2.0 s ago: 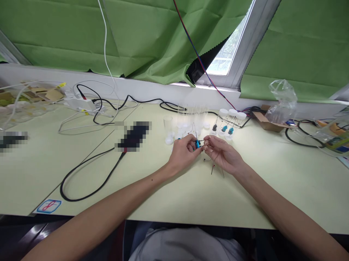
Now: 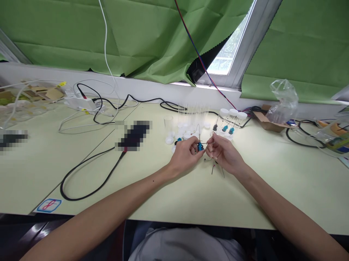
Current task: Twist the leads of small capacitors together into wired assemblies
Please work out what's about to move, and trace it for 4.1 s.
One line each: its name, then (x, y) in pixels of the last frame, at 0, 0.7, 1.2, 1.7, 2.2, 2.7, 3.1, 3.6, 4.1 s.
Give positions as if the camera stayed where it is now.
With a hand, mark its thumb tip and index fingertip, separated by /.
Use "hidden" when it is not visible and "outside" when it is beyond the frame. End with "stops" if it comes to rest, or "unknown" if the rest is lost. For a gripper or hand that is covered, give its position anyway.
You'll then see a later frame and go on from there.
right hand: (213, 132)/(210, 144) (212, 135)/(205, 139) (210, 138)/(203, 140) (206, 142)/(205, 143) (209, 137)/(209, 147) (213, 134)/(209, 145) (213, 136)/(206, 142) (208, 141)/(204, 141) (205, 141)/(208, 147)

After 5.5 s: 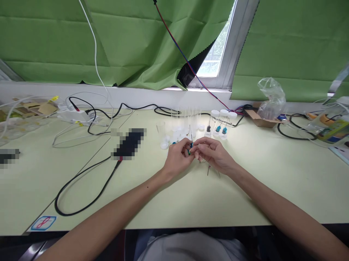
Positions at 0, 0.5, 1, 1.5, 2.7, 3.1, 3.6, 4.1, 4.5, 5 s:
right hand: (199, 146)/(195, 145) (196, 148)/(199, 150) (202, 139)/(202, 149) (204, 138)/(199, 147) (197, 149)/(197, 146) (196, 149)/(200, 150) (203, 138)/(201, 149) (204, 138)/(200, 147) (204, 139)/(198, 146) (202, 142)/(194, 143)

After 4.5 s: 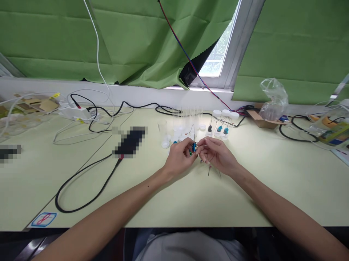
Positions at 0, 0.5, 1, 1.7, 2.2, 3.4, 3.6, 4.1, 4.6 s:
right hand: (206, 139)/(200, 146) (204, 141)/(195, 142) (201, 148)/(194, 143) (197, 155)/(196, 152) (197, 156)/(196, 153) (195, 158)/(195, 154) (197, 153)/(194, 152) stops

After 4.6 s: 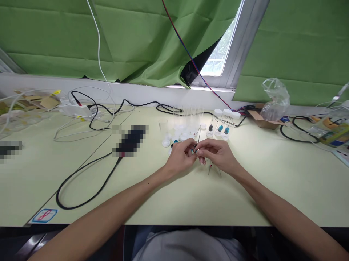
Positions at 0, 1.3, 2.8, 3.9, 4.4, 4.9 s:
blue capacitor assembly with twisted leads: (194, 152) (192, 143) (194, 146) (199, 149) (200, 152) (194, 146)
left hand: (197, 153)/(198, 152) (196, 146)/(194, 143) (199, 150)/(196, 144) (204, 152)/(202, 150) (202, 155)/(203, 155) (199, 147)/(197, 148)
right hand: (197, 152)/(196, 152) (201, 144)/(200, 142) (203, 139)/(202, 144) (202, 144)/(201, 148) (201, 146)/(199, 150) (217, 131)/(215, 135)

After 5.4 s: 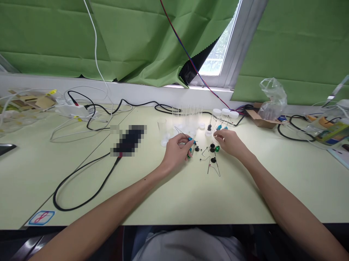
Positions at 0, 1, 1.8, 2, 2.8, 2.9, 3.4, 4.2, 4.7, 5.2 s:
small black capacitor: (212, 146) (212, 146) (212, 146) (212, 146) (210, 145) (210, 142) (210, 134) (202, 143) (198, 159) (198, 162)
left hand: (195, 140)/(192, 141) (199, 149)/(193, 143) (199, 145)/(199, 148) (199, 145)/(199, 148) (200, 144)/(198, 148) (200, 143)/(198, 148) (199, 143)/(198, 147) (197, 140)/(195, 147) (195, 138)/(193, 145) (193, 137)/(192, 143)
right hand: (217, 137)/(213, 139) (213, 143)/(213, 147) (213, 141)/(213, 146) (213, 140)/(213, 145) (210, 143)/(210, 147) (208, 141)/(209, 144) (212, 132)/(211, 133) (200, 145)/(201, 145) (201, 146)/(199, 149) (198, 165)/(196, 162)

